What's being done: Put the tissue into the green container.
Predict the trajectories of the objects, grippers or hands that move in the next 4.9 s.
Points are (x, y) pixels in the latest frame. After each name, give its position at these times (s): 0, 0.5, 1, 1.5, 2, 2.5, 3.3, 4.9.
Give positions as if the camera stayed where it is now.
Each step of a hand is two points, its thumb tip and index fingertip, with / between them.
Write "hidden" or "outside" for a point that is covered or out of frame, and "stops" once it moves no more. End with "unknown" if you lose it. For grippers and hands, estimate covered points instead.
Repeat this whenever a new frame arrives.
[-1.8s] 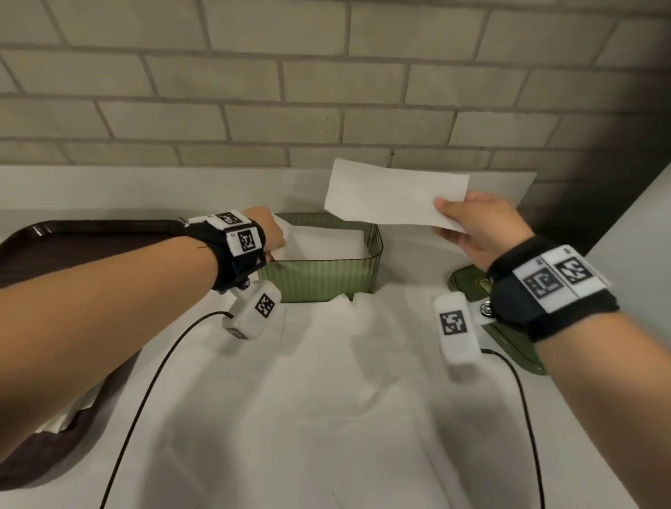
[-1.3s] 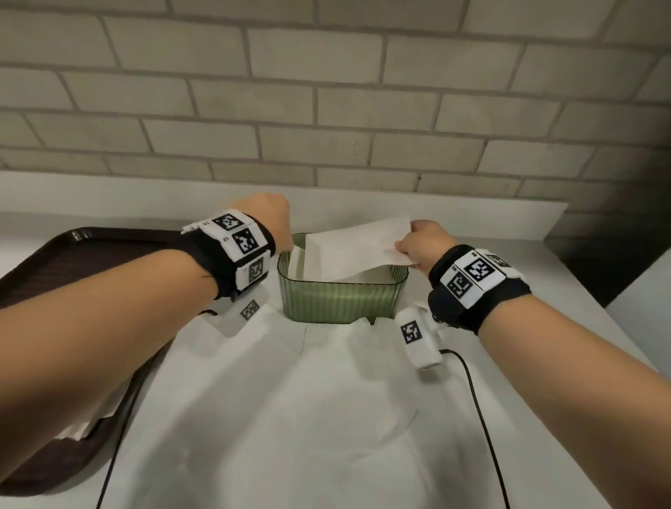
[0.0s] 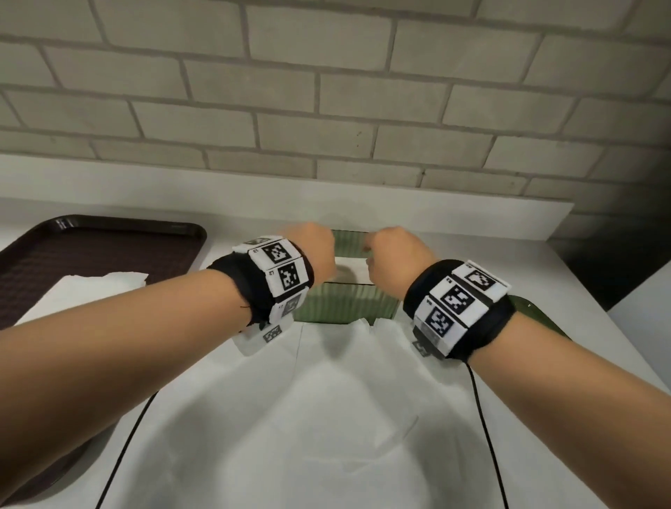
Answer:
white tissue: (351, 270) (333, 269) (333, 269) (333, 269) (333, 269) (333, 269) hidden hidden
white tissue: hidden (368, 392) (368, 392) (373, 394) (447, 347) (378, 231) (330, 265) hidden
white tissue: hidden hidden hidden (324, 380) (306, 370) (262, 399) (232, 338) (354, 267)
left hand: (326, 251)/(313, 265) (329, 370)/(326, 328) (327, 387)/(331, 335) (340, 357)/(330, 319) (288, 322)/(293, 317) (197, 381)/(203, 400) (182, 373)/(191, 342) (308, 277)/(299, 265)
right hand: (376, 255)/(372, 257) (407, 404)/(405, 396) (384, 432)/(391, 415) (423, 405)/(408, 413) (456, 329)/(470, 288) (410, 184)/(409, 167) (379, 251)/(370, 216) (391, 426)/(394, 402)

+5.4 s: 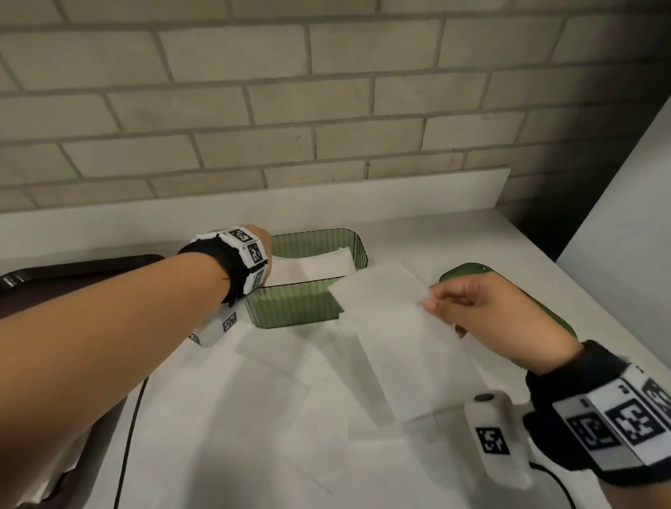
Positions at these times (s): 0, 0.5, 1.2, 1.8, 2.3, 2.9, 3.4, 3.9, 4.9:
white tissue: (328, 262) (341, 260) (292, 268) hidden hidden hidden hidden hidden hidden
white tissue: (404, 336) (417, 263) (345, 200) (296, 256) (291, 261) (299, 258) (322, 262) hidden hidden
white tissue: hidden hidden hidden (242, 392) (241, 385) (226, 355) (215, 287) (266, 245) (279, 239)
right hand: (422, 300)/(418, 314) (443, 228)/(429, 241) (348, 170)/(347, 170) (283, 228)/(286, 231) (290, 245)/(286, 232) (299, 233)/(299, 234) (299, 240)/(299, 235) (317, 230)/(325, 228) (313, 230)/(309, 233)

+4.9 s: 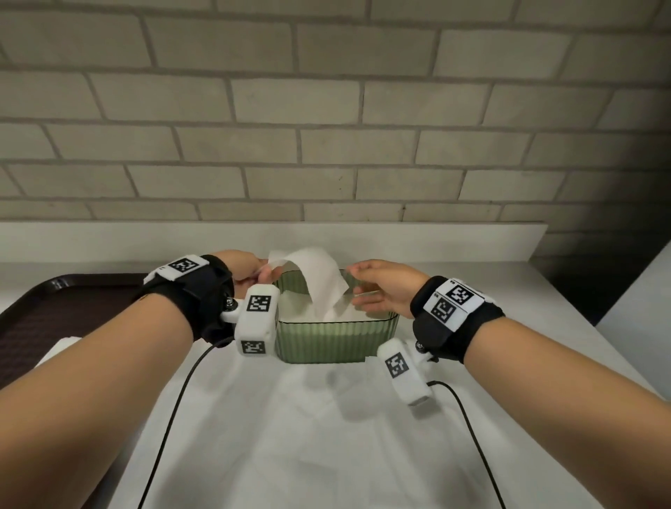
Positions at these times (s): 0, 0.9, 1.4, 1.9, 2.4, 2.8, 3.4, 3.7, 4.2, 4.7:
white tissue: (317, 277) (334, 296) (342, 280) (341, 300) (340, 305) (337, 313) (339, 303) stops
left hand: (259, 268)/(274, 272) (290, 281)/(295, 265) (327, 301)/(325, 296) (336, 302)/(331, 297) (345, 322)/(319, 308) (293, 319)/(293, 319) (341, 286)/(336, 286) (356, 310)/(336, 321) (353, 335)/(368, 338) (187, 507)/(207, 496)
right hand: (350, 271)/(345, 273) (363, 284)/(358, 266) (337, 299)/(342, 300) (343, 305)/(348, 296) (354, 314)/(366, 308) (377, 320)/(374, 316) (400, 289)/(384, 289) (478, 414)/(456, 405) outside outside

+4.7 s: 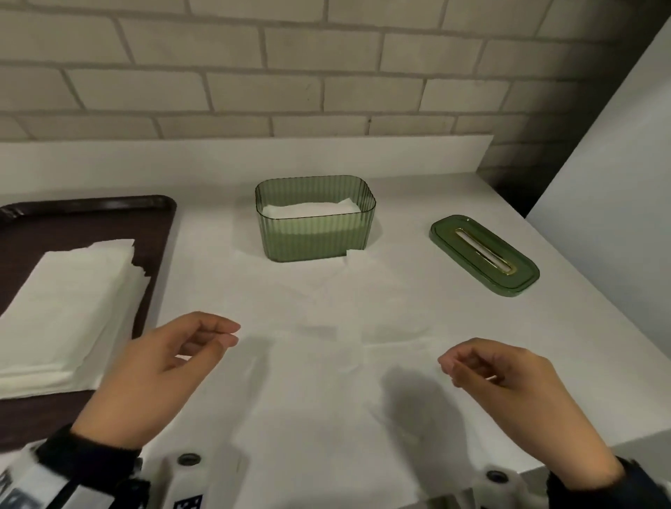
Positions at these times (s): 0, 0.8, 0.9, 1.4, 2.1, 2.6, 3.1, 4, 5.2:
white tissue: (362, 404) (362, 404) (362, 404) (285, 409) (256, 357) (197, 383) (194, 395) (242, 251) (311, 201)
white tissue: hidden hidden hidden hidden (398, 303) (398, 303) (370, 306) (445, 281) (506, 290)
left hand: (228, 341)/(246, 326) (194, 391)/(204, 379) (197, 392)/(207, 375) (251, 418)/(221, 346) (214, 400)/(224, 392) (155, 448)/(163, 438) (133, 446)/(146, 452) (182, 269)/(202, 270) (278, 198)/(283, 208)
right hand: (444, 367)/(443, 379) (311, 424)/(335, 365) (315, 435)/(338, 374) (329, 411)/(332, 408) (450, 332)/(441, 342) (401, 328)/(391, 307) (384, 329)/(385, 315) (482, 295)/(471, 293) (568, 291)/(544, 283)

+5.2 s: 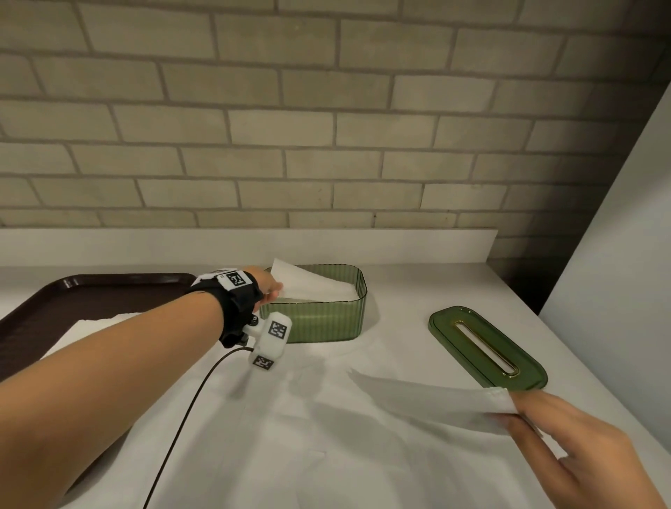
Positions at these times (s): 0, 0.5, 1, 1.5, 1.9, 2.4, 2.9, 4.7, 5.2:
white tissue: (312, 285) (315, 295) (340, 293) (337, 294) (337, 294) hidden hidden hidden hidden
white tissue: (435, 401) (422, 381) (407, 363) (407, 317) (334, 255) (307, 282) (306, 291) (311, 295) hidden
white tissue: hidden hidden hidden hidden hidden hidden (285, 416) (302, 267) (314, 283)
white tissue: hidden hidden hidden hidden hidden hidden hidden (369, 419) (388, 398)
left hand: (276, 284)/(280, 293) (288, 282)/(278, 279) (330, 287)/(311, 297) (336, 272)/(325, 281) (252, 265)/(249, 296) (220, 382)/(219, 397) (268, 454)/(271, 399) (258, 273)/(254, 278) (277, 273)/(269, 291)
right hand: (505, 409)/(486, 396) (485, 384)/(468, 385) (465, 382)/(444, 372) (452, 322)/(448, 334) (377, 239)/(374, 248) (343, 275)/(347, 266) (346, 285)/(348, 264) (384, 422)/(382, 383) (398, 372)/(432, 383)

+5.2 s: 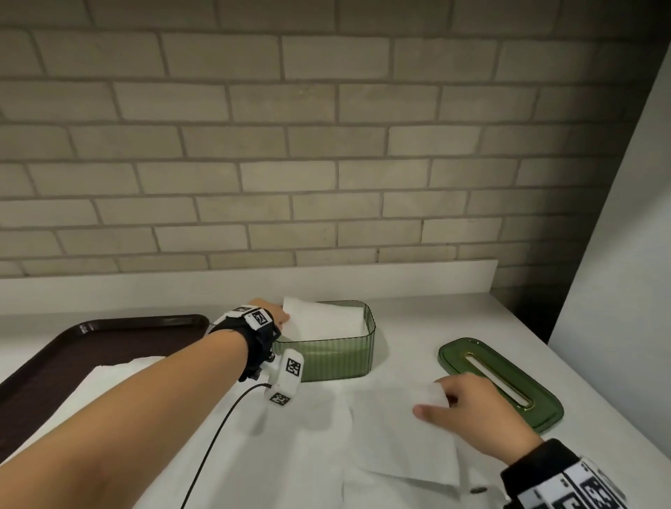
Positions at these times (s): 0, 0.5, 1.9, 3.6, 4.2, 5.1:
white tissue: (404, 436) (386, 360) (314, 325) hidden hidden hidden
white tissue: hidden hidden (279, 427) (328, 320) (328, 328) (312, 327)
white tissue: hidden hidden hidden (376, 412) (378, 408) (370, 346)
left hand: (287, 311)/(280, 329) (295, 329)/(291, 324) (287, 398)/(288, 389) (298, 313)/(293, 307) (276, 327)/(278, 326) (326, 399)/(321, 374)
right hand: (411, 408)/(446, 418) (409, 329)/(401, 327) (349, 323)/(348, 304) (378, 429)/(383, 371) (405, 406)/(403, 389) (394, 325)/(391, 328)

